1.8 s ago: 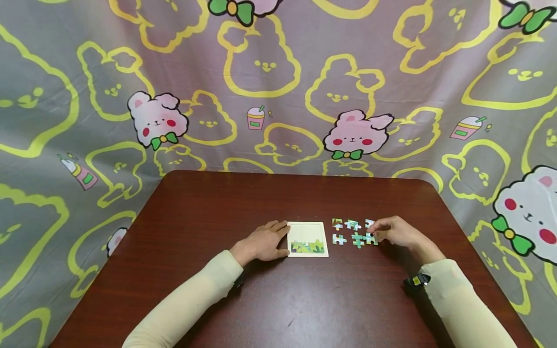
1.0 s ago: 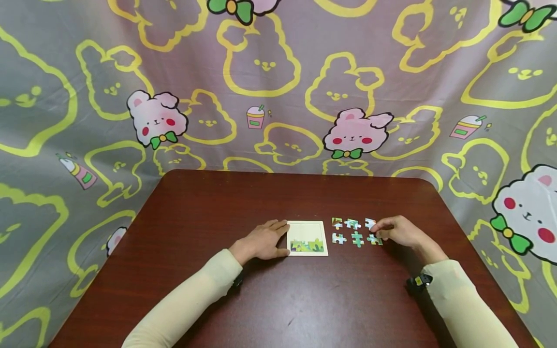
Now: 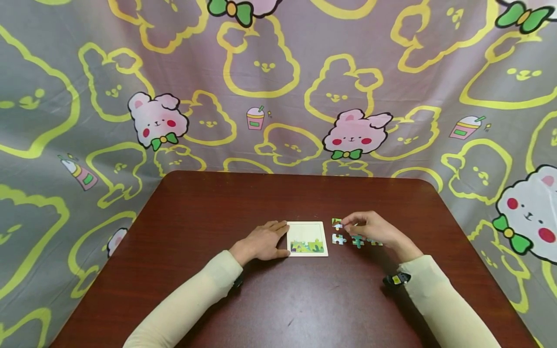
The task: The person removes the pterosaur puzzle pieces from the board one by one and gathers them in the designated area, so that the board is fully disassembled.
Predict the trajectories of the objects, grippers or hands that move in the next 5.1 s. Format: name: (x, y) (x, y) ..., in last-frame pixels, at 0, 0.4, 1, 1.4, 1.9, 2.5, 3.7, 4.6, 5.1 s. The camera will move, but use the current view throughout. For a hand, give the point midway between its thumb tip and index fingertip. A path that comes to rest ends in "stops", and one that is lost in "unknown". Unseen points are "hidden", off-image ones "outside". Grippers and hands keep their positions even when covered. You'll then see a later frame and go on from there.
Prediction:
right hand: (345, 229) (330, 230) (312, 236) (304, 240) (299, 243) stops

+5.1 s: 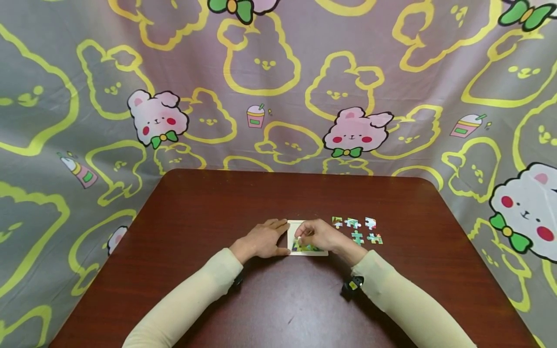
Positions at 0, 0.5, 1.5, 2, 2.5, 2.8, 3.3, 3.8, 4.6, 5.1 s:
green and purple corner puzzle piece: (298, 245) (302, 244) (327, 247) (338, 250) (342, 252) stops
right hand: (297, 242) (300, 240) (327, 239) (338, 244) (342, 246) (342, 247) (341, 242) (324, 240) (309, 243) (308, 243)

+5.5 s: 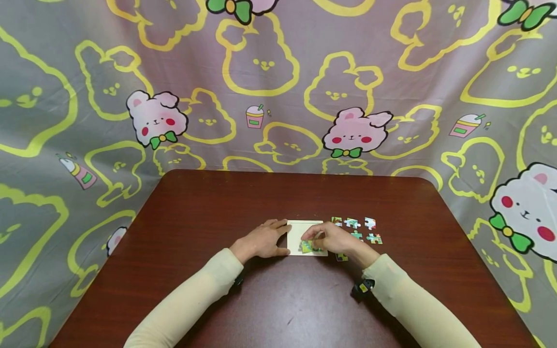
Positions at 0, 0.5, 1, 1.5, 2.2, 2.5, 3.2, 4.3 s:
light green edge puzzle piece: (306, 246) (306, 247) (307, 247) (317, 246) (348, 245) (354, 249) (360, 255) (360, 257)
right hand: (307, 243) (307, 243) (309, 242) (319, 240) (348, 240) (354, 243) (360, 249) (329, 237)

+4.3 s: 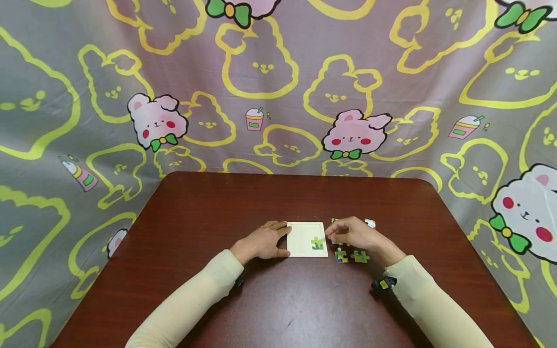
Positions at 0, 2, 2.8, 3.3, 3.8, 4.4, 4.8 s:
green leafy corner puzzle piece: (318, 244) (316, 245) (329, 243) (346, 245) (363, 248) (376, 251) (379, 253)
right hand: (329, 238) (316, 243) (331, 237) (347, 240) (362, 242) (375, 245) (377, 247)

